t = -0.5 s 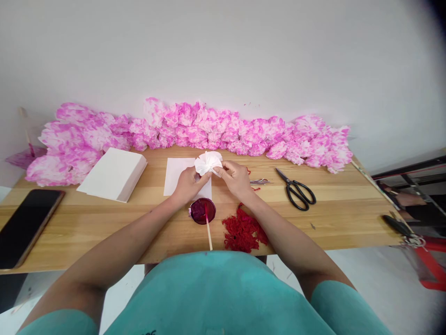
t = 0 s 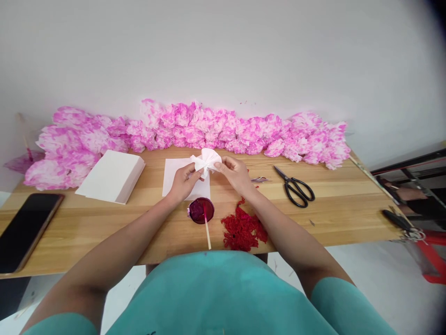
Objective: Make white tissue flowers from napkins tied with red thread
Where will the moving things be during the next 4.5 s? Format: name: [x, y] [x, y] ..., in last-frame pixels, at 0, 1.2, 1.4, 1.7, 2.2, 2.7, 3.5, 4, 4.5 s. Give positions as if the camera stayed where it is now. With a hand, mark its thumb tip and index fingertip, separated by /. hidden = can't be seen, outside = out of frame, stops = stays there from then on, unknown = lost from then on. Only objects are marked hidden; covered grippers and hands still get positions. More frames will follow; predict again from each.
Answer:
white tissue flower: [207, 161] [208, 168] [213, 168] [211, 166] [209, 163] [208, 161] [215, 166] [212, 165] [211, 165]
left hand: [204, 170]/[203, 176] [208, 175]/[207, 182] [208, 174]/[205, 183] [201, 166]/[194, 182] [200, 165]/[207, 181] [201, 166]/[209, 182] [209, 173]/[213, 178] [209, 174]/[209, 171] [209, 176]/[210, 177]
right hand: [215, 163]/[216, 168] [210, 170]/[209, 169] [219, 159]/[219, 166] [234, 179]/[223, 187] [225, 212]/[233, 222] [214, 174]/[211, 171] [213, 173]/[218, 178] [218, 171]/[213, 174] [215, 174]/[209, 174]

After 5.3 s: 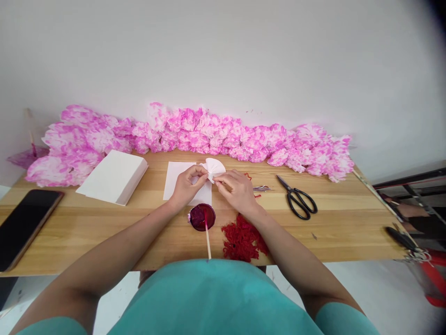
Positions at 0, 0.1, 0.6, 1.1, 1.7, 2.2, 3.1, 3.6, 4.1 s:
left hand: [208, 175]/[206, 176] [208, 175]/[206, 175] [207, 175]/[205, 175] [209, 175]/[206, 175] [212, 179]/[210, 178] [213, 181]/[213, 181] [210, 179]/[214, 178] [211, 181]/[212, 182] [211, 182]/[212, 184]
right hand: [218, 182]/[212, 182] [218, 181]/[213, 182] [220, 183]/[215, 182] [236, 229]/[229, 231] [215, 181]/[213, 182] [218, 179]/[220, 183] [220, 180]/[214, 180] [216, 182]/[214, 184] [217, 182]/[215, 185]

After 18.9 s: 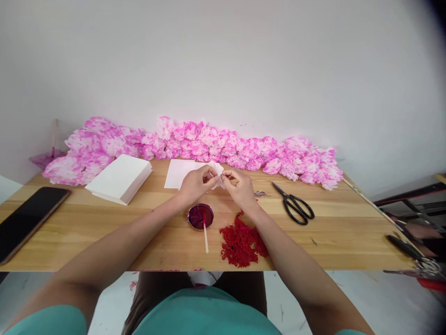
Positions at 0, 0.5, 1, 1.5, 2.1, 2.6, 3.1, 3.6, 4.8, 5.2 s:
left hand: [218, 178]/[216, 178] [216, 177]/[214, 179] [211, 168]/[209, 170] [210, 167]/[209, 169] [215, 173]/[214, 175] [216, 175]/[216, 176] [214, 175]/[213, 176] [215, 175]/[213, 177] [214, 178]/[215, 179] [212, 173]/[213, 176]
right hand: [223, 177]/[220, 178] [222, 176]/[219, 177] [227, 212]/[218, 219] [221, 196]/[222, 206] [217, 172]/[215, 173] [218, 175]/[218, 179] [220, 174]/[215, 176] [218, 176]/[217, 177] [220, 176]/[219, 179] [223, 173]/[222, 177]

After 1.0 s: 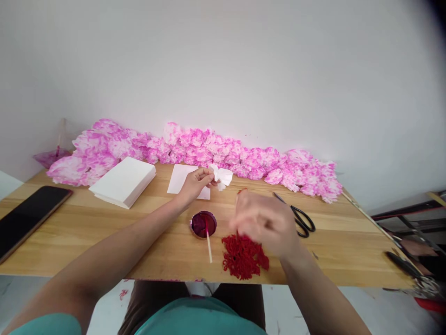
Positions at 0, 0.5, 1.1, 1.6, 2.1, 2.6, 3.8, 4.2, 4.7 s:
left hand: [216, 176]/[214, 178] [216, 175]/[214, 177] [220, 181]/[218, 183] [221, 183]/[220, 184] [218, 183]/[217, 184] [219, 183]/[217, 185] [218, 185]/[219, 187] [217, 181]/[217, 184] [217, 180]/[215, 183]
right hand: [237, 222]/[228, 229] [231, 207]/[231, 216] [221, 180]/[220, 181] [222, 183]/[222, 187] [224, 182]/[220, 184] [223, 184]/[221, 185] [224, 184]/[223, 187] [228, 182]/[226, 186] [229, 180]/[227, 183]

